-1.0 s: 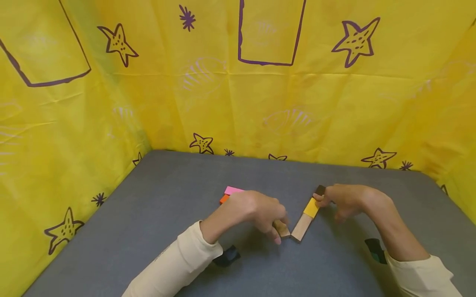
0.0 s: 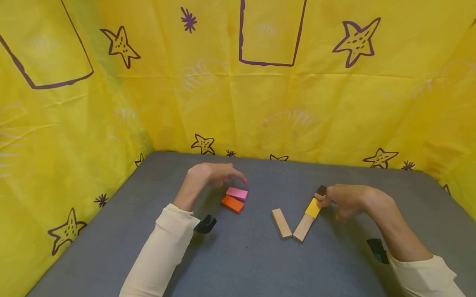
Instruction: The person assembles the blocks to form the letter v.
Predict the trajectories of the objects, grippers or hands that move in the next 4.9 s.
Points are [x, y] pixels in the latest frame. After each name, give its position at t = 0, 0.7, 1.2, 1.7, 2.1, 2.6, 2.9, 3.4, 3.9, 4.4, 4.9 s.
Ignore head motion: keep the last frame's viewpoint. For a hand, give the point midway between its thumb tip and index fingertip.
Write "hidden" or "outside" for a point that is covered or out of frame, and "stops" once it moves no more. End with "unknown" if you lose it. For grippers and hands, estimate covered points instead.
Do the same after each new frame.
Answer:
pink block: [237, 193] [237, 194] [236, 191] [242, 183] [248, 179] [262, 181] [269, 188] [272, 197] [273, 198] stops
left hand: [231, 185] [236, 195] [231, 194] [241, 185] [249, 181] [265, 183] [271, 194] [274, 203] [276, 205] stops

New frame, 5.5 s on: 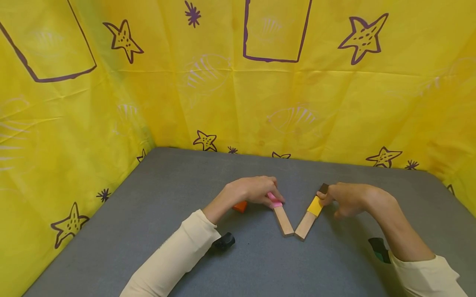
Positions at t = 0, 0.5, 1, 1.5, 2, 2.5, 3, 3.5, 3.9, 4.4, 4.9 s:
orange block: [239, 207] [239, 207] [239, 207] [239, 207] [239, 207] [239, 207] [239, 207] [239, 207] [239, 207] [236, 205] [247, 197]
left hand: [278, 207] [277, 207] [277, 207] [277, 207] [277, 208] [280, 204] [276, 199] [251, 198] [243, 209] [235, 214] [243, 203]

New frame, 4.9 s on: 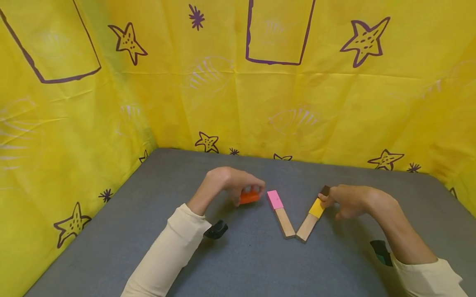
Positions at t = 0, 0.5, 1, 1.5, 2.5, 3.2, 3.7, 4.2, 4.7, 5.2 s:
orange block: [249, 197] [254, 188] [258, 178] [266, 163] [269, 174] [268, 180] stops
left hand: [245, 204] [253, 192] [260, 183] [270, 169] [272, 178] [273, 185] stops

